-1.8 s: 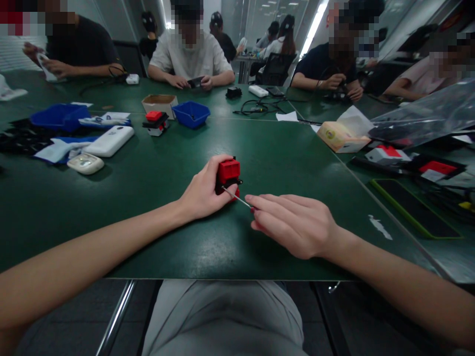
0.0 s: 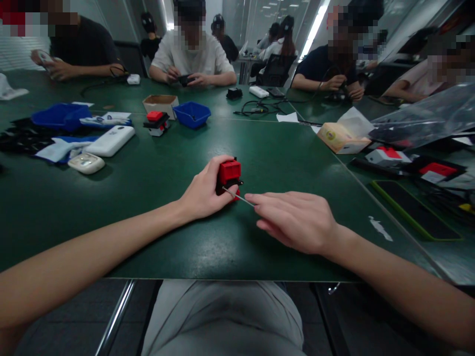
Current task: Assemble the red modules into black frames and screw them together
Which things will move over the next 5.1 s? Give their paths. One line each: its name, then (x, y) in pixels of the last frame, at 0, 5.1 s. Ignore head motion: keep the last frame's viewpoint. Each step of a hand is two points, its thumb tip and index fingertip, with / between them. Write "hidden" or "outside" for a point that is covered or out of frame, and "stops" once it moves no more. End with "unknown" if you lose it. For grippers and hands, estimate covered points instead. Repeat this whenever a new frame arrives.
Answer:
red module in black frame: (230, 178) (140, 139)
small screwdriver: (252, 205) (252, 182)
left hand: (236, 189)/(233, 162) (150, 148)/(138, 125)

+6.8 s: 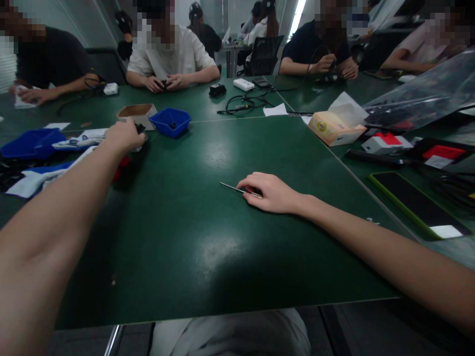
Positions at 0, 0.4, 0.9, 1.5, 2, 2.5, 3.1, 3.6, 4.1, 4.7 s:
small screwdriver: (246, 192) (240, 181) (248, 211) stops
black plastic frame: (140, 130) (177, 160) (213, 191) (226, 190) (227, 195) (231, 204) stops
red and white module: (133, 138) (133, 138) (133, 138) (133, 138) (133, 138) (133, 138) (133, 138) (133, 138) (132, 127) (204, 203)
left hand: (155, 135)/(136, 125) (175, 147)/(180, 145) (211, 178)/(220, 173) (218, 185)/(220, 169) (230, 210)/(225, 175) (229, 229)/(227, 179) (229, 237)/(226, 183) (132, 131)/(134, 132) (147, 129)/(124, 124) (217, 203)/(210, 187)
right hand: (244, 195)/(238, 192) (247, 188)/(233, 184) (232, 198)/(227, 180) (235, 191)/(230, 194) (236, 190)/(237, 194) (239, 190)/(238, 193) (234, 199)/(229, 196) (232, 201)/(231, 202) stops

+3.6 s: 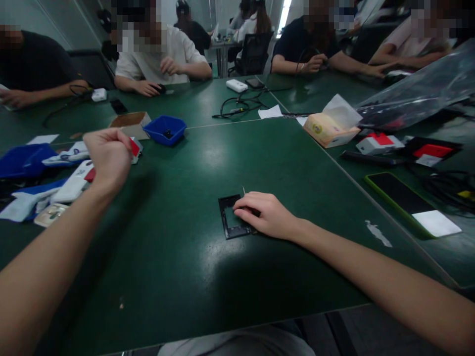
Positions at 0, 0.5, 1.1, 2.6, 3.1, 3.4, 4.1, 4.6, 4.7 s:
red and white module: (135, 149) (128, 140) (207, 217) (215, 220) (215, 220) (215, 220) (215, 220) (219, 234) (220, 233)
small black clip: hidden hidden (141, 156) hidden (200, 204) (198, 203) hidden hidden hidden
left hand: (128, 146)/(131, 148) (143, 140)/(119, 137) (221, 216)/(212, 198) (204, 230)/(206, 196) (199, 225)/(205, 209) (198, 224)/(203, 207) (220, 231)/(219, 210) (226, 258)/(225, 236) (226, 257)/(225, 233)
right hand: (236, 213)/(234, 213) (235, 213)/(233, 213) (237, 212)/(236, 214) (239, 211)/(239, 217) (242, 211)/(241, 218) (242, 209)/(241, 215) (235, 199)/(235, 195) (237, 202)/(237, 199) (238, 201)/(238, 199)

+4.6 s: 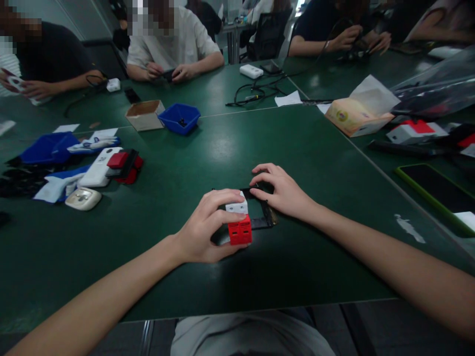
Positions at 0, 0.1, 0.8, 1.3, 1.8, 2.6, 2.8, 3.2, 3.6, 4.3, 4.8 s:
black plastic frame: (258, 209) (258, 208) (259, 194) (256, 179) (258, 177) (266, 176) (269, 176) (264, 174) (267, 183) (273, 194) (268, 195)
red and white module: (238, 220) (239, 219) (229, 202) (230, 203) (230, 201) (234, 206) stops
left hand: (245, 243)/(246, 221) (244, 242)/(246, 218) (236, 214)/(232, 191) (236, 212)/(232, 191) (237, 225)/(229, 183) (237, 228)/(237, 194) (235, 227)/(235, 192) (236, 227)/(234, 191) (235, 226)/(234, 188) (236, 232)/(235, 191) (235, 231)/(234, 190)
right hand: (253, 190)/(252, 188) (253, 189)/(253, 188) (261, 176)/(262, 174) (270, 180)/(263, 168) (266, 173)/(269, 173) (284, 151)/(265, 159) (277, 162)/(264, 160) (276, 175)/(263, 157) (276, 181)/(259, 165) (269, 174)/(261, 178) (264, 180)/(262, 178)

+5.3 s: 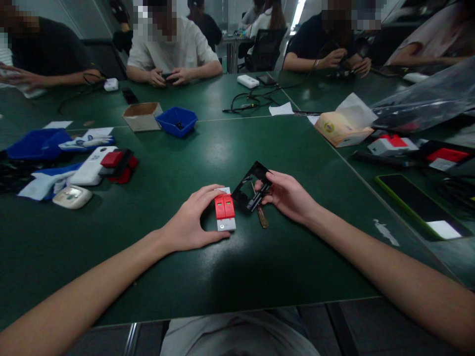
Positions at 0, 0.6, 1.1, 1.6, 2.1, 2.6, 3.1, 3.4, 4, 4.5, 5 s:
black plastic frame: (252, 188) (253, 186) (247, 193) (247, 201) (237, 210) (232, 207) (228, 211) (228, 210) (228, 212) (227, 214) (227, 216)
left hand: (228, 236)/(229, 193) (227, 235)/(228, 193) (228, 237)/(228, 195) (228, 239)/(227, 193) (226, 237)/(219, 180) (231, 240)/(217, 175) (231, 241)/(219, 177) (230, 246)/(220, 178) (229, 236)/(227, 184) (230, 236)/(231, 197) (229, 245)/(231, 205)
right hand: (265, 175)/(258, 178) (268, 169)/(259, 181) (253, 208)/(246, 184) (244, 222)/(243, 196) (241, 212)/(249, 207) (239, 211)/(246, 205) (236, 209)/(239, 205) (238, 208)/(238, 205) (236, 213)/(239, 215) (240, 215)/(233, 187) (238, 237)/(227, 202)

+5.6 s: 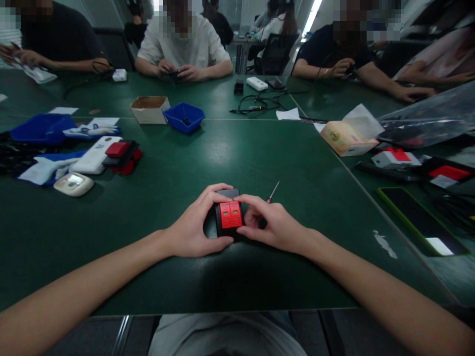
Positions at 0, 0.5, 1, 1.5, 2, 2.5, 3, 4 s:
black plastic frame: (229, 215) (230, 220) (226, 199) (200, 183) (199, 180) (204, 190) (202, 178) (205, 183)
red and white module: (231, 215) (232, 225) (221, 200) (213, 184) (187, 178) (200, 180) (213, 183) (216, 185)
small black clip: hidden hidden hidden hidden (213, 204) hidden hidden (225, 197)
left hand: (232, 242)/(234, 205) (228, 246)/(239, 214) (221, 218)/(219, 186) (205, 189)/(206, 165) (185, 166)/(198, 165) (208, 177)/(206, 169) (227, 188)/(214, 172) (232, 205)/(218, 174)
right hand: (240, 233)/(232, 201) (231, 253)/(228, 193) (236, 249)/(247, 183) (229, 211)/(221, 181) (207, 225)/(207, 196) (225, 215)/(226, 213) (233, 208)/(224, 203) (230, 201)/(230, 192)

